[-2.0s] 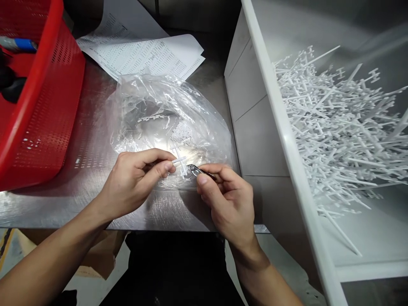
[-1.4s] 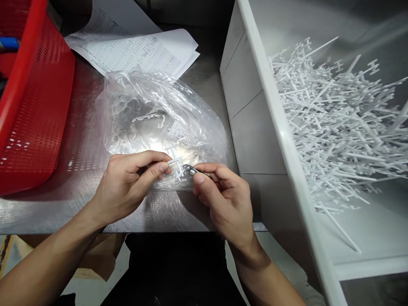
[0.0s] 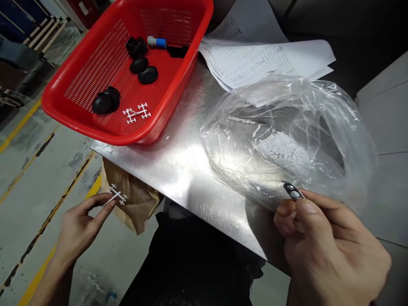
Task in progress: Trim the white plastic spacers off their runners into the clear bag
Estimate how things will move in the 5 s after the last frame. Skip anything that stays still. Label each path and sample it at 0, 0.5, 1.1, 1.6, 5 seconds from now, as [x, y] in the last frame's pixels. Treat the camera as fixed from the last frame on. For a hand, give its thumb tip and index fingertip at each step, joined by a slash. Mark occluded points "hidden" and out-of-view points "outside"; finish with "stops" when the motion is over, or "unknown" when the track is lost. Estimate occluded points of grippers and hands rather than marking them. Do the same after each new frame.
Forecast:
metal nail clipper: [293, 191] [290, 192] [293, 199] [312, 195] hidden
left hand: [114, 207]/[115, 197] [166, 141]/[164, 144] [171, 142]/[167, 148] [278, 116]/[263, 127] unknown
right hand: [293, 192]/[293, 190] [292, 194]/[290, 191] [301, 205]/[293, 197] [318, 202]/[306, 190] unknown

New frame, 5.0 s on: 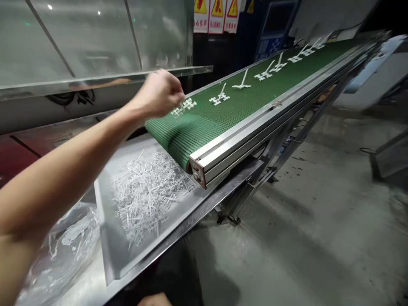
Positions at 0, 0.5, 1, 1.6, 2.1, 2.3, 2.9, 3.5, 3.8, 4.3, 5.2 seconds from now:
metal nail clipper: hidden outside [74, 248] [71, 245] [76, 244] [76, 245] [77, 244] [70, 247] [71, 246] [69, 246] [75, 251]
white plastic runner: [183, 106] outside [29, 279] [72, 260] [72, 259] [71, 259] [74, 257] [76, 257] [77, 257] [78, 257] [71, 251]
left hand: [183, 78]/[177, 101] outside [26, 283]/[21, 276] [63, 266]/[65, 264] [63, 267]/[67, 262] [62, 269]/[69, 260] [65, 265]/[71, 260] [65, 267]/[75, 259] [64, 268]/[74, 259] [65, 267]/[76, 262] [64, 260]/[64, 256]

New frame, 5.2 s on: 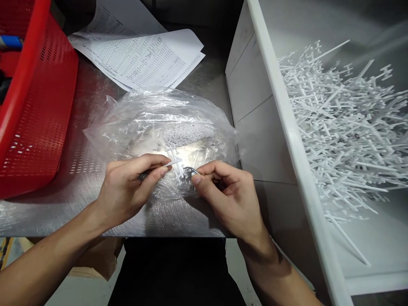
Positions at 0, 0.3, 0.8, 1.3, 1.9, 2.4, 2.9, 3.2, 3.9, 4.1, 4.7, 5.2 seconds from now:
metal nail clipper: [191, 172] [191, 171] [189, 171] [194, 167] [186, 176] [200, 166] [196, 163] [194, 164] [191, 168] stops
white plastic runner: [177, 162] [176, 163] [177, 163] [178, 161] [177, 161] [174, 159] [183, 170] [183, 173] stops
left hand: [167, 167]/[169, 164] [166, 168]/[170, 164] [166, 166]/[171, 165] [167, 165]/[172, 164] [166, 165]/[173, 166] [163, 162]/[171, 162] [168, 173]/[182, 177] stops
right hand: [190, 174]/[193, 184] [189, 173]/[192, 182] [188, 175]/[191, 181] [191, 171]/[194, 178] [185, 180]/[186, 185] [198, 171]/[199, 170] [192, 169]/[194, 164] [191, 170]/[193, 166] [189, 176]/[190, 173] stops

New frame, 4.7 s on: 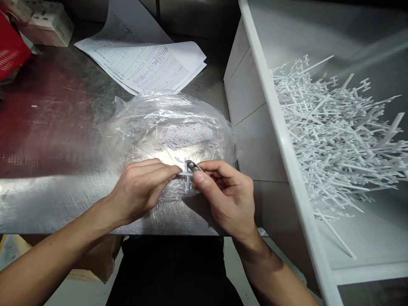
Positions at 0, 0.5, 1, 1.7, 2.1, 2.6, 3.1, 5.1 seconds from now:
metal nail clipper: [193, 167] [193, 168] [194, 165] [191, 178] [190, 179] [188, 177] [189, 174] hidden
white plastic runner: [186, 174] [186, 174] [187, 175] [180, 162] [180, 163] [179, 162] [180, 164] [108, 238]
left hand: [171, 173]/[181, 174] [170, 172]/[182, 176] [169, 173]/[182, 176] [167, 165]/[177, 163] [169, 166]/[177, 163] [169, 166]/[178, 165] [170, 166]/[176, 164] [81, 237]/[92, 233]
right hand: [191, 172]/[192, 171] [191, 174]/[193, 170] [192, 166]/[193, 173] [190, 183]/[191, 186] [189, 183]/[190, 185] [188, 182]/[187, 181] [189, 175]/[193, 186] unknown

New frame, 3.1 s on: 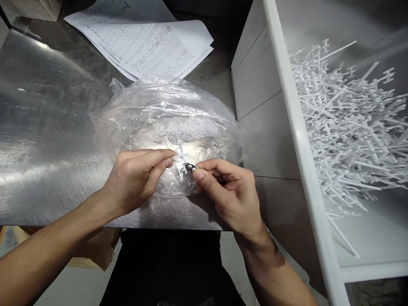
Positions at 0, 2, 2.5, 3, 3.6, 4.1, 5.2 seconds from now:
metal nail clipper: [191, 168] hidden [204, 168] [194, 173] [184, 178] [192, 183] [204, 172]
white plastic runner: [182, 157] [103, 235] hidden hidden hidden hidden hidden
white plastic runner: hidden hidden hidden hidden hidden outside [162, 178]
left hand: [170, 159]/[177, 158] [73, 233]/[85, 230] unknown

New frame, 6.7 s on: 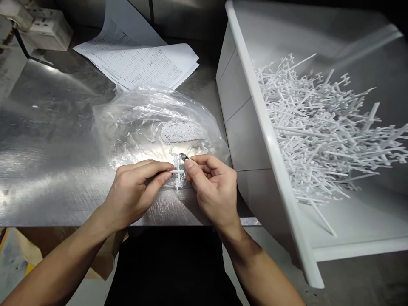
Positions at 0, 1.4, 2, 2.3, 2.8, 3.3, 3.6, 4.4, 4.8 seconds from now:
metal nail clipper: [185, 158] [188, 162] [180, 176] [179, 176] [183, 169] [183, 169] [183, 169] [182, 167] [189, 164]
white plastic runner: [178, 172] [173, 166] [170, 160] [170, 160] [172, 161] [170, 163] stops
left hand: [173, 173]/[180, 169] [164, 167]/[170, 166] [163, 164]/[166, 162] [164, 164]/[167, 163] [164, 162]/[170, 161] [163, 165]/[166, 162] [162, 165]/[165, 162] [163, 160]/[167, 159] [161, 163]/[167, 171]
right hand: [185, 160]/[186, 165] [187, 164]/[187, 167] [178, 182]/[179, 180] [177, 181]/[178, 179] [183, 169]/[184, 176] [181, 173]/[183, 174] [181, 172]/[182, 174] [183, 168]/[182, 173] [185, 170]/[188, 163]

